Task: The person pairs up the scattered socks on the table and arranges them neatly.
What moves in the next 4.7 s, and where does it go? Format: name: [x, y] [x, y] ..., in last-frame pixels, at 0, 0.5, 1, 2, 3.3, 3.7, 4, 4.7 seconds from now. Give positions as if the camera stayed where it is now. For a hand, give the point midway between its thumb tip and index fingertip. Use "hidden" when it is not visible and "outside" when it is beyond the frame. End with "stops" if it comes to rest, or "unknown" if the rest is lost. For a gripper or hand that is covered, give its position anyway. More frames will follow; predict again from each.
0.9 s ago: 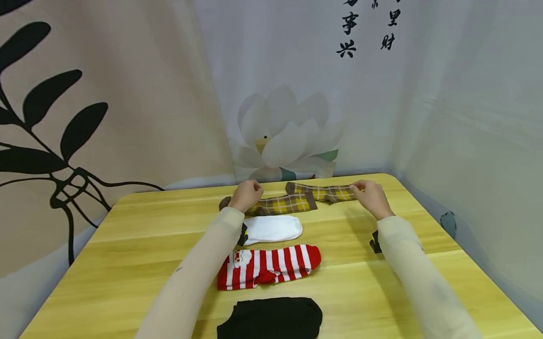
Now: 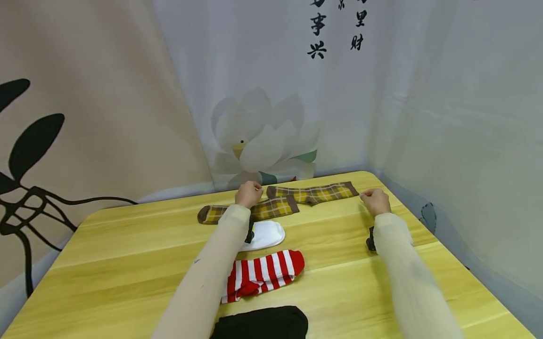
yellow plaid sock: [312, 195] [312, 195] [311, 194] [314, 187] [296, 185] [279, 183] [265, 185] [241, 199]
left hand: [258, 190] [265, 193] [268, 194] [268, 185] [246, 179] [226, 178] [211, 181] [188, 196]
right hand: [355, 195] [347, 194] [348, 197] [349, 188] [337, 173] [322, 173] [308, 175] [285, 190]

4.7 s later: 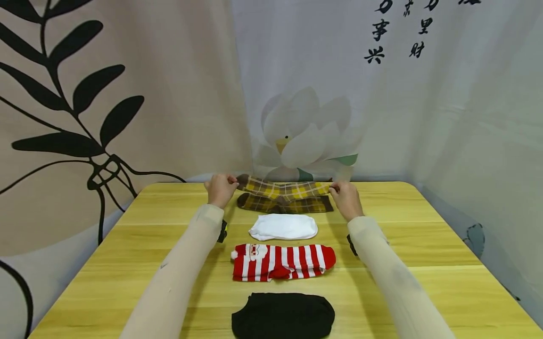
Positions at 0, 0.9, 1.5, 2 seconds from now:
yellow plaid sock: [284, 191] [283, 203] stops
left hand: [233, 182] [234, 192] [235, 197] [235, 198]
right hand: [324, 189] [319, 199] [320, 204] [320, 204]

